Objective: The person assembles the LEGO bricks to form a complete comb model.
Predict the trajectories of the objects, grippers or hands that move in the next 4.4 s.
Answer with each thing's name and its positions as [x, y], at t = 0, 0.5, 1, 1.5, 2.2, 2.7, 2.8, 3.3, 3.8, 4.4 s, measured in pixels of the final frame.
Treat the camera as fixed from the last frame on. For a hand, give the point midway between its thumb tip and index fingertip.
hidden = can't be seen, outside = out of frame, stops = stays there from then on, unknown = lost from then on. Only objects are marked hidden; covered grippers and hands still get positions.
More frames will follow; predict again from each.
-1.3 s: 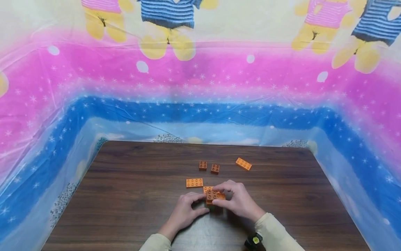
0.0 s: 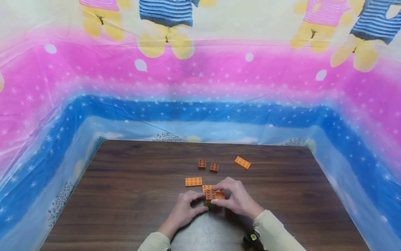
right hand: [206, 191] [206, 192] [206, 192] [206, 192] [207, 186] [215, 176] [217, 174] [225, 167] [231, 165] [237, 161]

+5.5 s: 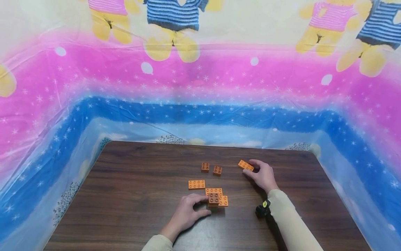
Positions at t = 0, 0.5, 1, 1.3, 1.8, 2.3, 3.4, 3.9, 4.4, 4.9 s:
orange 2x4 LEGO plate: [246, 166] [246, 166] [246, 166] [246, 166] [247, 166] [243, 168] [233, 178] [228, 185] [223, 193] [220, 195]
right hand: [241, 163] [240, 164] [239, 164] [240, 165] [240, 164] [236, 166] [225, 176] [221, 182] [216, 189] [213, 191]

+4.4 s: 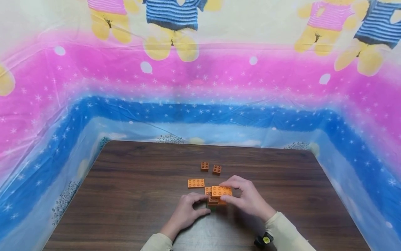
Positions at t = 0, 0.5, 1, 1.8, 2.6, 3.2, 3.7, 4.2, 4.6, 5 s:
left hand: [206, 199] [206, 199] [205, 199] [206, 194] [209, 190] stops

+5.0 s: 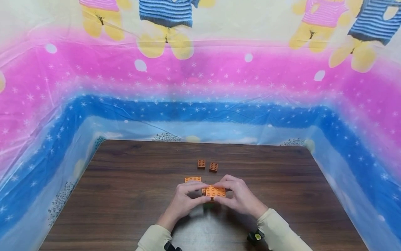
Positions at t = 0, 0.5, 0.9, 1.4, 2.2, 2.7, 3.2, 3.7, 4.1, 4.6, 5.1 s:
right hand: [208, 189] [208, 190] [208, 190] [207, 190] [208, 189] [215, 177] [219, 165] [216, 162] [213, 165] [212, 165] [210, 166]

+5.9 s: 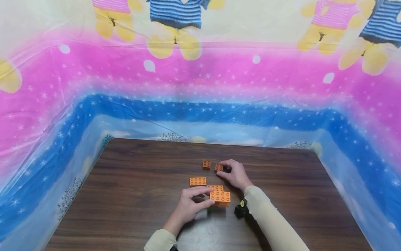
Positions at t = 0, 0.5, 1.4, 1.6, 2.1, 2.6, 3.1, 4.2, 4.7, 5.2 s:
brown 2x2 LEGO brick: [219, 167] [221, 168] [222, 169] [222, 170] [223, 175] [221, 180] [219, 186] [217, 193] stops
right hand: [214, 166] [215, 166] [216, 167] [216, 168] [217, 174] [215, 178] [213, 182] [211, 190] stops

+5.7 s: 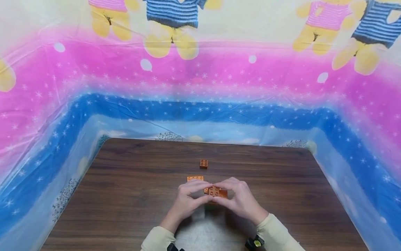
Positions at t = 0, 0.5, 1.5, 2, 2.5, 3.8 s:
right hand: [207, 188] [207, 189] [210, 186] [220, 169] [215, 171] [209, 184]

